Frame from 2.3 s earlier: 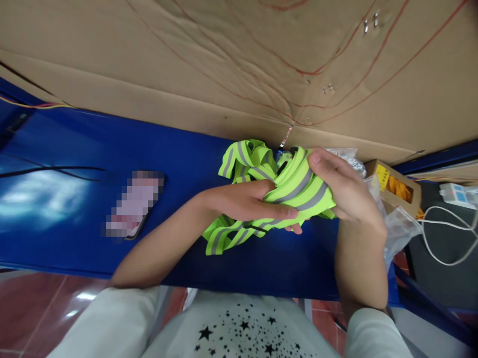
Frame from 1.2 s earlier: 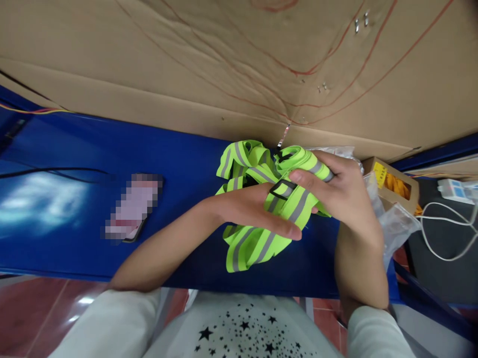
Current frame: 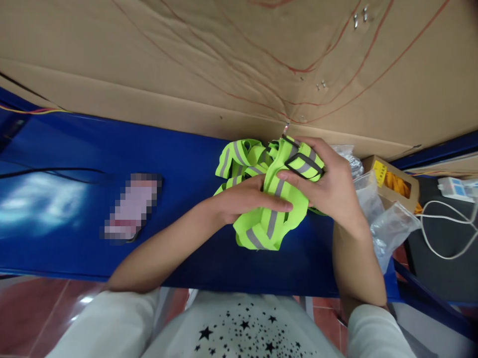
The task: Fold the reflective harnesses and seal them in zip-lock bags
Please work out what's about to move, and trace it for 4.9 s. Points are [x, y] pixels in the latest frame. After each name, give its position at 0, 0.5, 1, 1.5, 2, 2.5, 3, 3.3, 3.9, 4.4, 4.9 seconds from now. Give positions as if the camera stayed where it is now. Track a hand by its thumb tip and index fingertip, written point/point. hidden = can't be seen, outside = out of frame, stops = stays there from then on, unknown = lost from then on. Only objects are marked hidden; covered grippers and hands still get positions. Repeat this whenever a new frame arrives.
neon reflective harness: [284, 191] [325, 158] [333, 153] [331, 146] [322, 145] [308, 166] [299, 191] [303, 182] [283, 191] [274, 176] [276, 171]
left hand: [301, 214]/[300, 200] [294, 196]/[299, 158] [288, 176]/[281, 170] [287, 160]/[272, 165] [269, 147]/[256, 155] [305, 205]/[307, 154] [314, 218]/[318, 198] [310, 216]/[309, 220] [291, 228]/[302, 230] [281, 217]/[283, 223] [286, 205]/[289, 201]
right hand: [276, 176]/[285, 145] [331, 139]/[349, 123] [357, 124]/[363, 128] [351, 130]/[358, 129] [354, 126]/[352, 128] [293, 174]/[314, 124] [282, 182]/[287, 138] [289, 177]/[302, 138] [285, 152]/[280, 150] [256, 206]/[256, 149] [262, 176]/[275, 144]

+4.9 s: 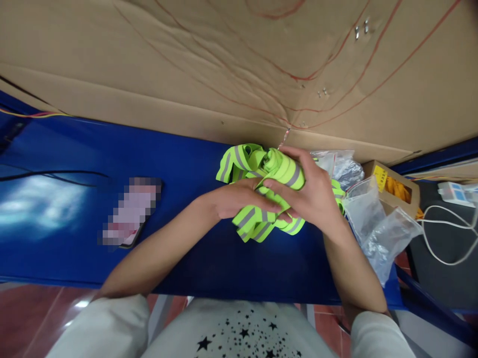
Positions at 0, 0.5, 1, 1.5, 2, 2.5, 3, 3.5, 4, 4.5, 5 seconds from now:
neon reflective harness: [278, 177] [289, 175] [287, 168] [276, 175] [261, 198] [268, 269] [255, 240] [258, 222] [251, 225] [260, 220] [263, 209]
clear zip-lock bag: [363, 205] [363, 205] [363, 205] [363, 205] [360, 212] [280, 195] [280, 202] [289, 196] [276, 192] [274, 178] [258, 193]
left hand: [288, 212]/[291, 207] [291, 194]/[272, 179] [272, 165]/[280, 140] [287, 184]/[273, 165] [261, 211]/[256, 183] [269, 302]/[266, 243] [264, 249]/[257, 222] [263, 224]/[248, 214] [250, 230]/[238, 212] [245, 225]/[238, 205] [274, 236]/[259, 209]
right hand: [263, 182]/[276, 149] [305, 151]/[286, 160] [297, 163]/[285, 149] [301, 179]/[288, 155] [358, 188]/[360, 200] [297, 233]/[290, 228] [282, 240]/[273, 238] [275, 244]/[264, 243] [273, 242]/[270, 244] [273, 245]/[275, 216] [276, 233]/[269, 218]

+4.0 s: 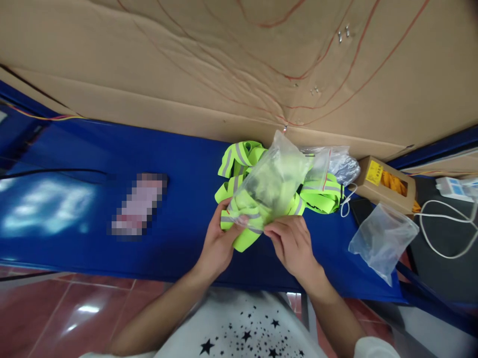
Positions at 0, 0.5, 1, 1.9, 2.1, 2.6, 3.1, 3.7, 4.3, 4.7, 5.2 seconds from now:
neon reflective harness: [250, 214] [258, 209] [261, 199] [255, 220] [246, 264] [246, 246] [250, 232] [249, 228] [249, 229] [250, 229] [246, 235]
clear zip-lock bag: [273, 181] [270, 167] [256, 182] [260, 220] [247, 255] [247, 242] [254, 223] [253, 221] [252, 221] [253, 221] [250, 226]
left hand: [249, 217]/[239, 203] [244, 212]/[239, 196] [271, 221]/[258, 200] [242, 269]/[234, 231] [264, 267]/[273, 217] [248, 228]/[251, 228] [251, 215]/[257, 205] [247, 197]/[255, 200] [248, 199]/[256, 203] [253, 205]/[260, 205] [251, 200]/[257, 206]
right hand: [271, 229]/[268, 231] [270, 231]/[273, 205] [273, 220]/[268, 208] [293, 222]/[263, 227] [263, 249]/[247, 254] [273, 240]/[274, 239] [281, 224]/[280, 211] [287, 215]/[292, 220] [285, 215]/[287, 218] [284, 215]/[289, 220] [281, 220]/[283, 222]

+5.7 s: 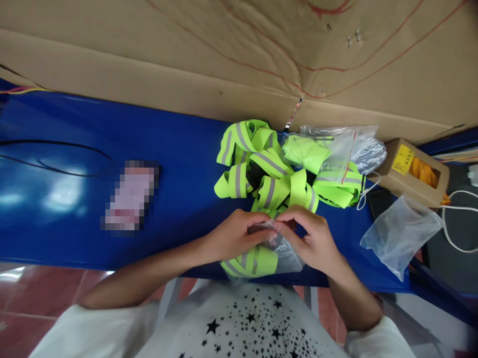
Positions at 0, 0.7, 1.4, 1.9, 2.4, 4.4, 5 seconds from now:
neon reflective harness: [252, 259] [251, 236] [255, 241] [251, 244] [253, 248] [177, 131] [177, 131]
clear zip-lock bag: [265, 254] [257, 226] [258, 232] [256, 235] [256, 238] [178, 129] [178, 129]
neon reflective harness: [291, 193] [291, 193] [291, 193] [291, 193] [291, 193] [291, 193] [284, 224]
left hand: [277, 232]/[274, 238] [264, 209]/[264, 208] [267, 214]/[266, 216] [261, 207]/[262, 211] [270, 219]/[267, 220] [233, 163]/[233, 131] [249, 207]/[263, 182]
right hand: [276, 226]/[276, 225] [288, 221]/[289, 221] [284, 225]/[285, 225] [282, 224]/[284, 225] [278, 227]/[279, 225] unknown

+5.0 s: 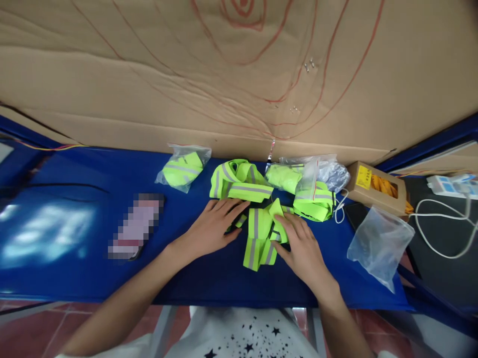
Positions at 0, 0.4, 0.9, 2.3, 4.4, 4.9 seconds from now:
neon reflective harness: [235, 185] [230, 183] [237, 187] [234, 198] hidden hidden
neon reflective harness: [265, 234] [274, 242] [263, 257] stops
left hand: [240, 226]/[251, 203] [233, 212]/[235, 195] [232, 217]/[233, 207] outside unknown
right hand: [278, 239]/[276, 215] [291, 248]/[284, 228] [249, 218]/[244, 212] unknown

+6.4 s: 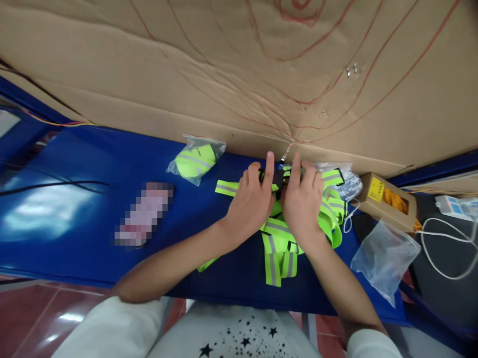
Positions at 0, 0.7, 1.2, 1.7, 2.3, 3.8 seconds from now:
neon reflective harness: [278, 199] [297, 208] [291, 203] [288, 202] [283, 211] [277, 213]
left hand: [269, 192]/[272, 155] [296, 232]/[296, 140] [300, 207]/[302, 197] [294, 204]/[300, 195] [295, 222]/[299, 213] [293, 227]/[288, 220]
right hand: [291, 181]/[291, 154] [312, 208]/[303, 186] [310, 185]/[296, 184] [302, 199]/[287, 192] [283, 216]/[303, 159] [274, 205]/[278, 183]

